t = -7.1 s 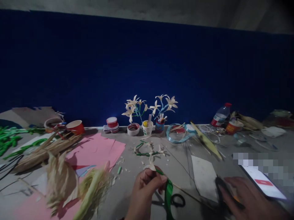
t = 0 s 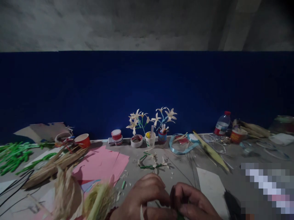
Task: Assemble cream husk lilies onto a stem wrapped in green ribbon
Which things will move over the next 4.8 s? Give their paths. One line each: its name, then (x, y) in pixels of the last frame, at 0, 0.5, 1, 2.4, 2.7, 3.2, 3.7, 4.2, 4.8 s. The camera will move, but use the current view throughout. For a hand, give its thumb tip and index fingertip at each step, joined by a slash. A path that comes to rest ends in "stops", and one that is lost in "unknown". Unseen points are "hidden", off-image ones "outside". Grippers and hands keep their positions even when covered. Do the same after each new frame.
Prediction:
cream husk lily with green ribbon stem: (165, 211) (162, 215) (161, 214) (177, 194) (174, 188) (170, 193) (170, 191) (171, 194) (175, 200)
left hand: outside outside outside (120, 168)/(117, 181) (143, 193)/(142, 192) (168, 191)/(166, 191) (168, 187)/(166, 188) (172, 190)/(170, 193) (174, 198)/(174, 200)

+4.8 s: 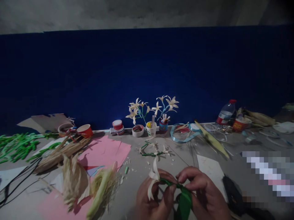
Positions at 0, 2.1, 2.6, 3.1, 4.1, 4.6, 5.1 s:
cream husk lily with green ribbon stem: (175, 186) (173, 190) (169, 189) (164, 185) (158, 179) (162, 170) (142, 176)
left hand: (174, 184)/(174, 185) (170, 190)/(172, 194) unknown
right hand: (190, 190)/(189, 194) (182, 194)/(180, 195) (181, 192)/(179, 194) (179, 190)/(176, 184) (181, 174)/(176, 170) stops

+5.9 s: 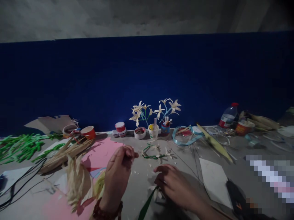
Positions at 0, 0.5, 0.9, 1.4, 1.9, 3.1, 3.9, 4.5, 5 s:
cream husk lily with green ribbon stem: (157, 188) (157, 183) (147, 165) (164, 171) (171, 175) (175, 179) (179, 173) (182, 176) (191, 180)
left hand: (125, 148)/(129, 157) (161, 189)/(164, 180) (146, 160)/(147, 161) (163, 175)/(160, 171) (165, 174)/(166, 177) (167, 180)/(172, 190) (163, 183)/(170, 192) (168, 175)/(174, 172) (156, 167)/(159, 175)
right hand: (159, 182)/(154, 187) (165, 163)/(160, 164) (176, 169)/(173, 168) (169, 167)/(167, 165) (174, 168)/(171, 166) (176, 172)/(172, 176) (181, 171)/(177, 169) (183, 171)/(176, 168) (192, 175)/(183, 173)

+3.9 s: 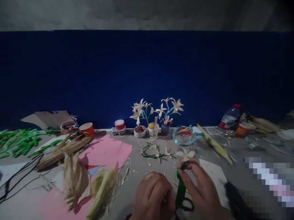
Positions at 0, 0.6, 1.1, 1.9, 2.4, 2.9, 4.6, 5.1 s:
cream husk lily with green ribbon stem: (180, 174) (183, 178) (192, 183) (181, 189) (174, 194) (178, 188) (189, 189) (190, 181)
left hand: (163, 185)/(171, 194) (168, 177)/(175, 174) (156, 168)/(159, 176) (167, 180)/(170, 186) (165, 192)/(171, 197) (148, 171)/(147, 186) (127, 188)/(125, 215) unknown
right hand: (182, 172)/(178, 171) (184, 173)/(177, 169) (193, 177)/(184, 174) (183, 184)/(173, 173) (174, 194)/(164, 174) (180, 186)/(170, 168) (189, 182)/(185, 183) (188, 171)/(184, 169)

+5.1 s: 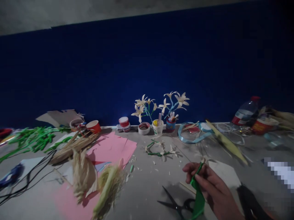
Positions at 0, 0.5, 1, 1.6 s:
cream husk lily with green ribbon stem: (195, 180) (181, 178) (178, 184) (165, 185)
right hand: (193, 170)/(189, 168) (180, 172)/(177, 164) (179, 181)/(178, 186) (176, 182)/(172, 189)

